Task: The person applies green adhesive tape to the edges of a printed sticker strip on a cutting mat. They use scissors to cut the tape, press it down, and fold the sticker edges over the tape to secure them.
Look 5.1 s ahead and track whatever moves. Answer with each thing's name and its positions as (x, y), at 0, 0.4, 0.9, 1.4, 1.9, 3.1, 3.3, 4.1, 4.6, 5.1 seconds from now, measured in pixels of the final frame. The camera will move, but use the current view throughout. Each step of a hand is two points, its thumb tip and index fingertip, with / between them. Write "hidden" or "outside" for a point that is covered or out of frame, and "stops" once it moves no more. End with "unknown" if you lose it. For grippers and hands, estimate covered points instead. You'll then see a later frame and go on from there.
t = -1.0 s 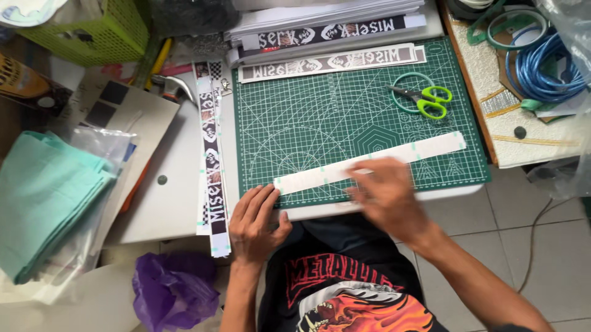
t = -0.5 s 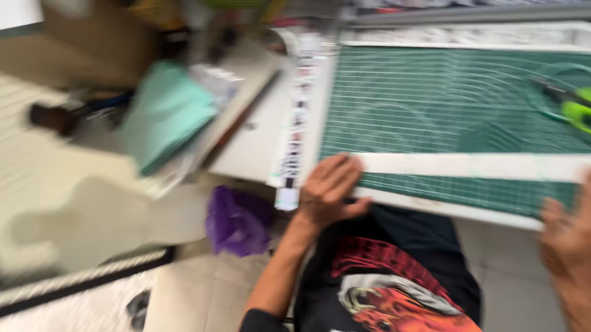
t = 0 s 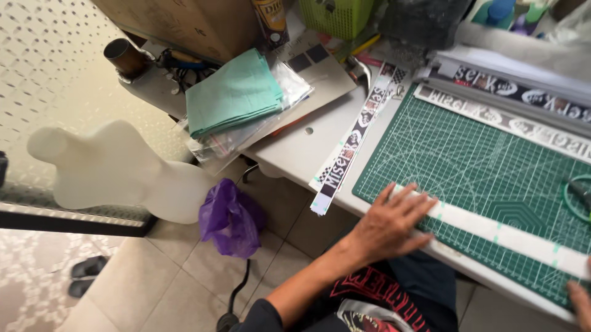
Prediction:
taped Misery strip with white backing: (499, 232) (487, 265) (506, 257) (365, 162) (333, 139) (328, 137) stops
black Misery printed strip: (520, 93) (520, 93) (520, 93) (520, 93) (520, 93) (520, 93) (501, 87) (509, 92) (486, 125) (486, 122)
black and red Slipknot strip: hidden hidden hidden hidden hidden hidden hidden (540, 9) (540, 9) (518, 17)
left hand: (430, 238)/(432, 199) (410, 241)/(422, 222) (389, 215)/(391, 207) (315, 181)/(318, 167) (300, 142)/(305, 135) (481, 137)/(486, 127) (531, 97)/(535, 82) (505, 78)/(516, 62) (506, 108)/(509, 101) (504, 100)/(504, 98)

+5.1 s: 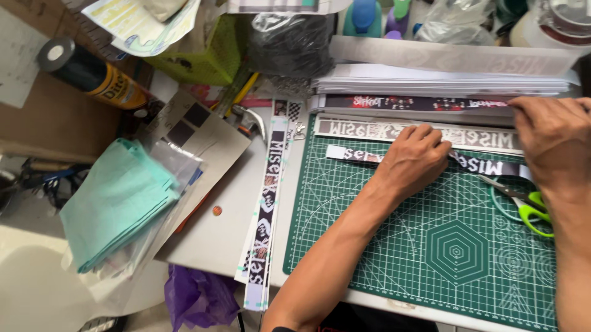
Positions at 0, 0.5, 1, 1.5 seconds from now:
black and red Slipknot strip: (423, 102) (430, 104) (432, 107) (436, 108)
left hand: (440, 152)/(440, 151) (443, 153)/(443, 151) (441, 150)/(447, 140) (441, 148)/(453, 136)

